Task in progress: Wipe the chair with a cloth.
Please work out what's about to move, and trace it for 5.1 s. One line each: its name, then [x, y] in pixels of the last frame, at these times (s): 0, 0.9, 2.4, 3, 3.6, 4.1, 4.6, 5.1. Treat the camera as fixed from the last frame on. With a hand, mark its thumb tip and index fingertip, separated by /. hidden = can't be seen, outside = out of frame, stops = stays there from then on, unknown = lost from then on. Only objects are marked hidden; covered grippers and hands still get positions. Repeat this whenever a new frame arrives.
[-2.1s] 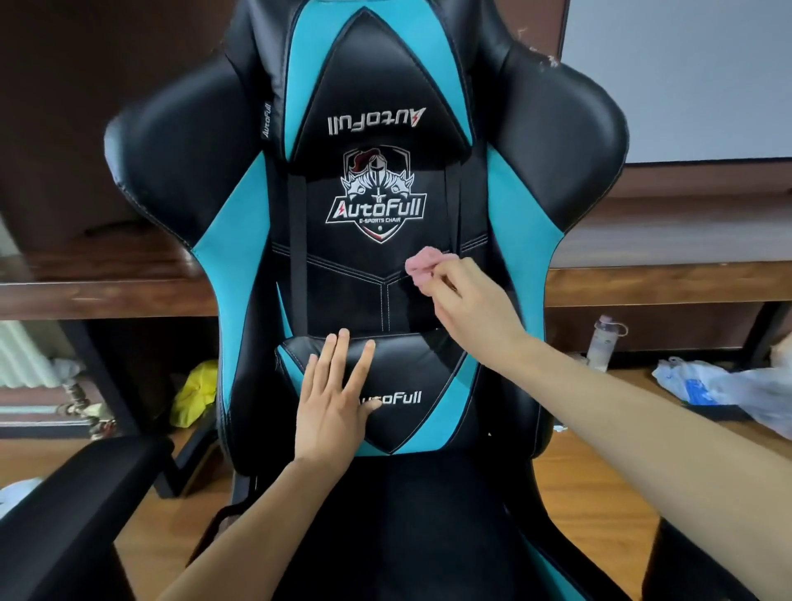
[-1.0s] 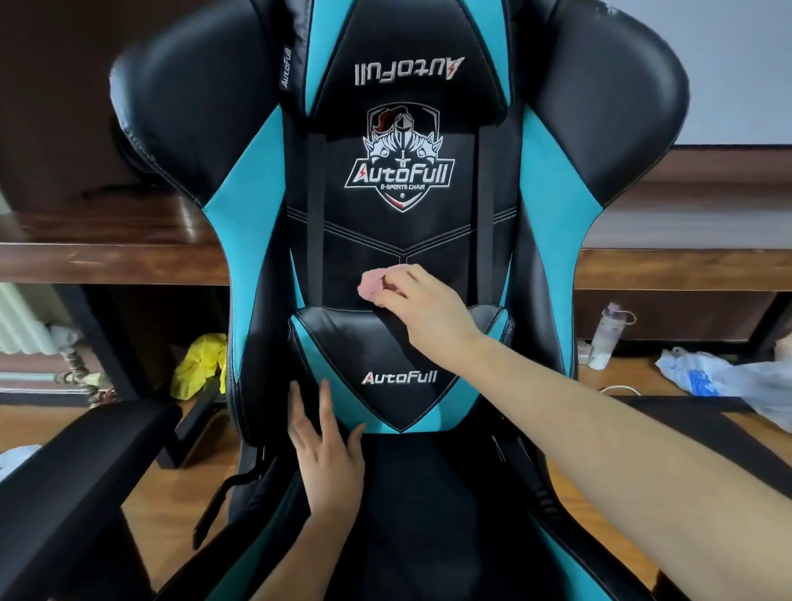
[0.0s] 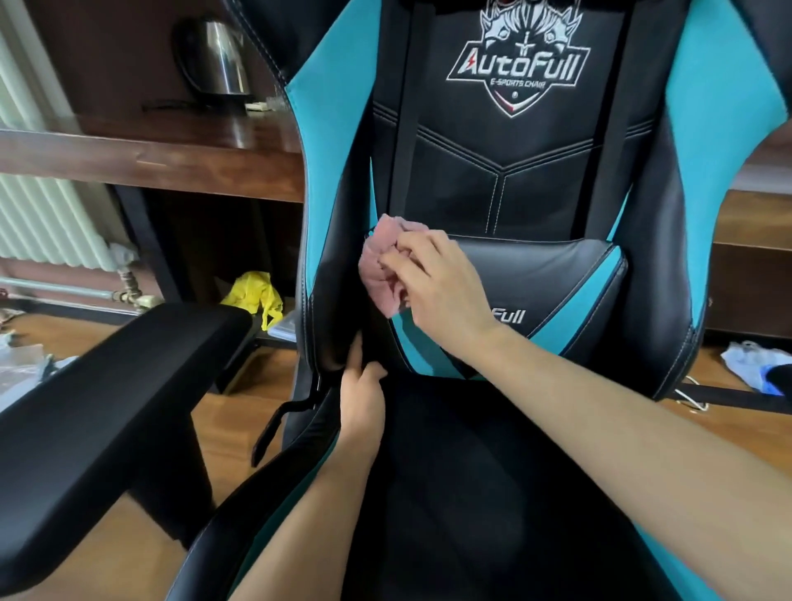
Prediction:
pink cloth: [385, 260] [391, 271] [437, 247] [515, 327] [461, 319] [571, 316] [508, 389] [495, 378]
black and teal lumbar cushion: [495, 310] [493, 308] [481, 306] [479, 306] [476, 304] [471, 305] [473, 308] [482, 298]
left hand: [380, 372]/[360, 325] [374, 370]/[371, 328] [404, 344]/[355, 328] [399, 342]/[356, 325] [399, 342]/[354, 326] [401, 341]/[355, 326] [406, 356]/[371, 361] [426, 345]/[428, 347]
right hand: [418, 279]/[397, 260] [409, 289]/[398, 276] [447, 281]/[448, 252] [527, 368]/[520, 342] [474, 350]/[462, 338] [599, 350]/[580, 321] [517, 401]/[537, 387] [493, 384]/[500, 367]

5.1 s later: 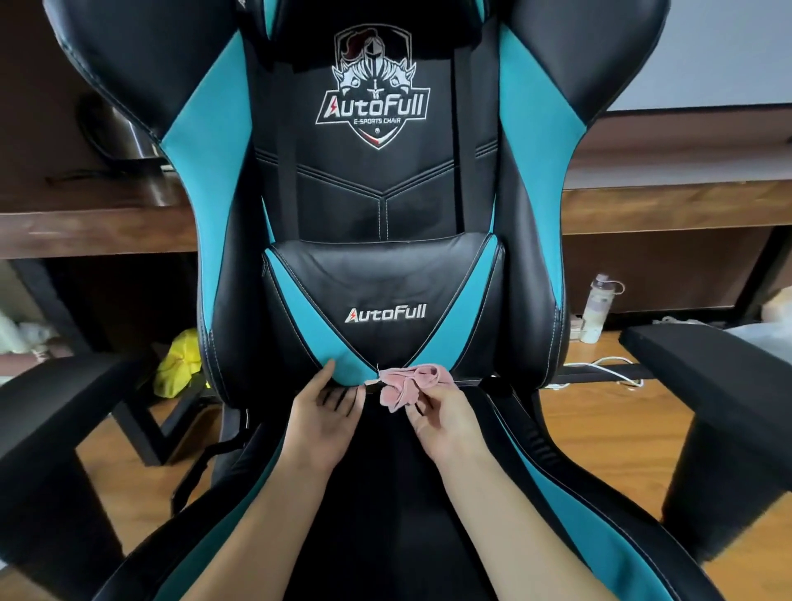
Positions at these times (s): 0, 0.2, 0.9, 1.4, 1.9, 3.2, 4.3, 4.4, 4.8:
pink cloth: [410, 385] [411, 370] [421, 300] [430, 261] [407, 288] [337, 345] [299, 320] [332, 355] [293, 319]
black and teal lumbar cushion: [384, 312] [384, 296] [379, 197] [381, 136] [385, 179] stops
left hand: [340, 366]/[346, 369] [335, 350]/[351, 355] [341, 296]/[347, 288] [347, 281]/[340, 238] [336, 367]/[307, 330] [302, 346]/[304, 364] [293, 349]/[294, 366] stops
right hand: [410, 392]/[410, 374] [412, 375]/[416, 360] [419, 301]/[411, 283] [429, 260]/[420, 247] [417, 287]/[430, 275] [356, 356]/[350, 347] [314, 329]/[313, 318] [342, 367]/[331, 350] [311, 326]/[309, 312]

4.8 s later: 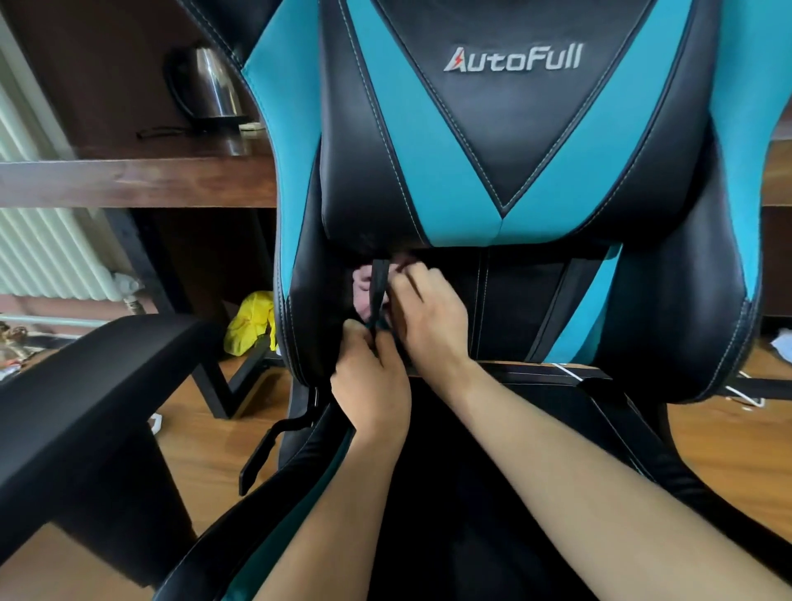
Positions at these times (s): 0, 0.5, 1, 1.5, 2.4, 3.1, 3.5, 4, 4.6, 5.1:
pink cloth: [371, 289] [493, 348] [439, 322] [549, 288] [590, 296] [589, 275] [534, 318] [559, 332] [558, 303] [618, 69]
black and teal lumbar cushion: [514, 114] [514, 114] [514, 114] [514, 114] [514, 114] [514, 114] [514, 114] [514, 114] [514, 114] [519, 91]
left hand: [377, 328]/[374, 346] [385, 321]/[382, 337] [419, 332]/[423, 342] [528, 411]/[535, 408] [569, 337]/[577, 334] [513, 327]/[503, 342] [533, 312]/[512, 335] [516, 323]/[510, 340] [540, 316]/[522, 338] [533, 123]/[528, 77]
right hand: [391, 299]/[391, 283] [519, 357]/[509, 344] [459, 337]/[450, 323] [573, 307]/[578, 287] [611, 304]/[617, 298] [608, 290]/[604, 268] [536, 347]/[531, 324] [574, 354]/[585, 323] [566, 313]/[575, 312] [618, 118]/[671, 31]

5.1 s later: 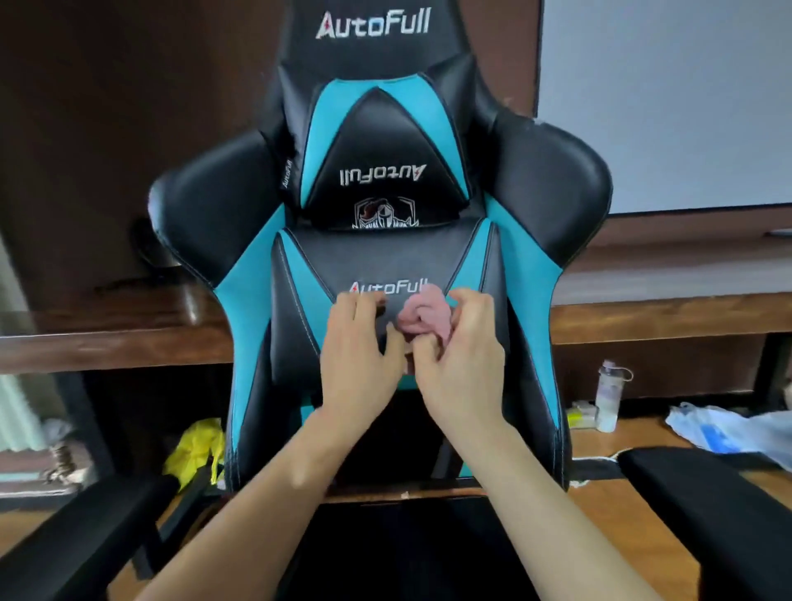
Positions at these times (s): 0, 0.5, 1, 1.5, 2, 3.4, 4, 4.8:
pink cloth: [424, 315] [391, 290] [399, 413] [376, 93] [396, 106] [547, 125] [503, 102] [528, 232]
black and teal lumbar cushion: [387, 304] [390, 330] [396, 436] [396, 422] stops
black and teal gaming chair: [387, 322] [387, 322] [387, 322] [387, 322] [387, 322] [393, 298] [388, 288] [385, 320]
left hand: [392, 331]/[387, 304] [400, 326]/[370, 262] [397, 436]/[392, 373] [337, 116]/[242, 60] [304, 170]/[234, 120] [483, 173]/[488, 98] [478, 163]/[482, 81] [471, 172]/[478, 123]
right hand: [432, 337]/[443, 301] [404, 290]/[404, 282] [414, 417]/[410, 399] [398, 94]/[396, 79] [413, 127]/[402, 117] [574, 131]/[562, 126] [517, 110]/[507, 125] [515, 275]/[501, 250]

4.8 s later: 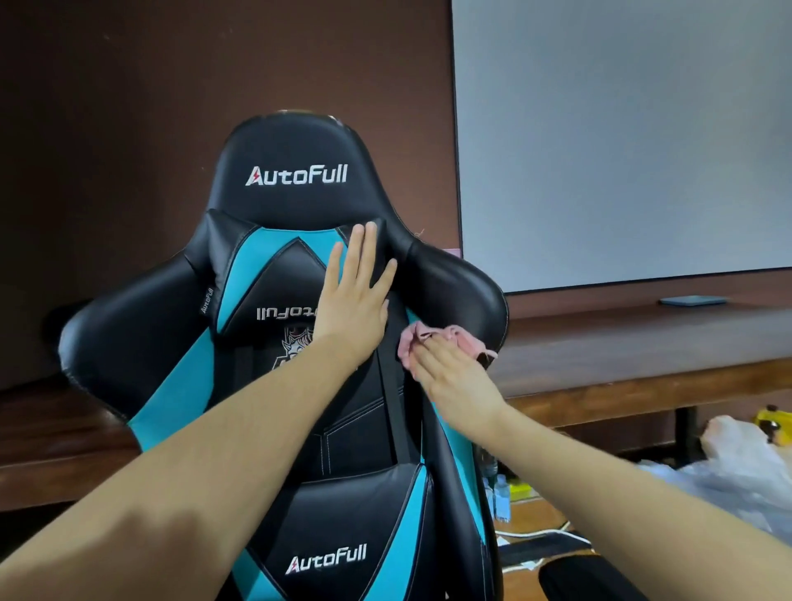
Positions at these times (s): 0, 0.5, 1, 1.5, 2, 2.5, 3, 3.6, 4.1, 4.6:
pink cloth: [443, 342] [417, 367] [415, 374] [442, 464] [443, 498] [467, 247] [463, 253] [397, 211] outside outside
black and teal gaming chair: [309, 397] [309, 397] [309, 397] [309, 397] [309, 397] [309, 397] [309, 397] [309, 397] [296, 348] [328, 342]
left hand: [386, 295]/[390, 252] [380, 357]/[386, 307] [446, 534]/[392, 459] [418, 541]/[380, 499] [428, 523]/[384, 483] [436, 532]/[390, 488] [413, 402]/[381, 401] [274, 195]/[280, 257] [239, 91]/[219, 102] [274, 69]/[265, 98]
right hand: [434, 384]/[422, 358] [421, 389]/[411, 355] [420, 387]/[414, 378] [447, 511]/[426, 468] [459, 510]/[446, 491] [478, 257]/[472, 251] [476, 251]/[464, 252] [411, 218]/[401, 210] [317, 4]/outside outside

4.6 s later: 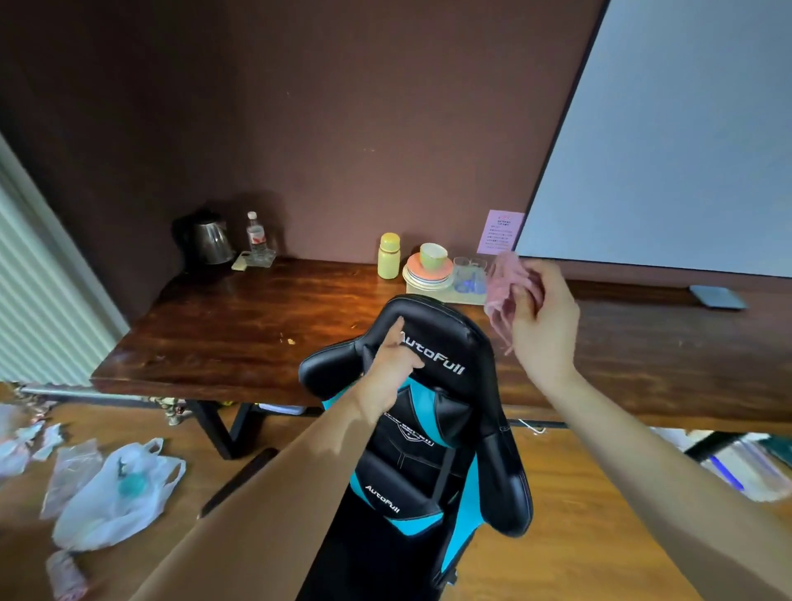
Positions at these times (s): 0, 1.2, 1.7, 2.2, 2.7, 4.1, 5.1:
pink cloth: [507, 291] [422, 299] [444, 314] [522, 413] [490, 583] [393, 388] [463, 438]
black and teal gaming chair: [415, 446] [403, 470] [401, 484] [396, 547] outside [401, 459] [407, 417]
left hand: [418, 366]/[403, 320] [457, 357]/[444, 332] [524, 382]/[469, 356] [524, 555]/[513, 493] outside/[435, 585] [352, 365]/[369, 372] [321, 426]/[324, 434]
right hand: [526, 296]/[518, 275] [426, 304]/[413, 310] [449, 312]/[435, 317] [530, 419]/[509, 396] outside/[478, 563] [400, 419]/[368, 385] [460, 451]/[463, 427]

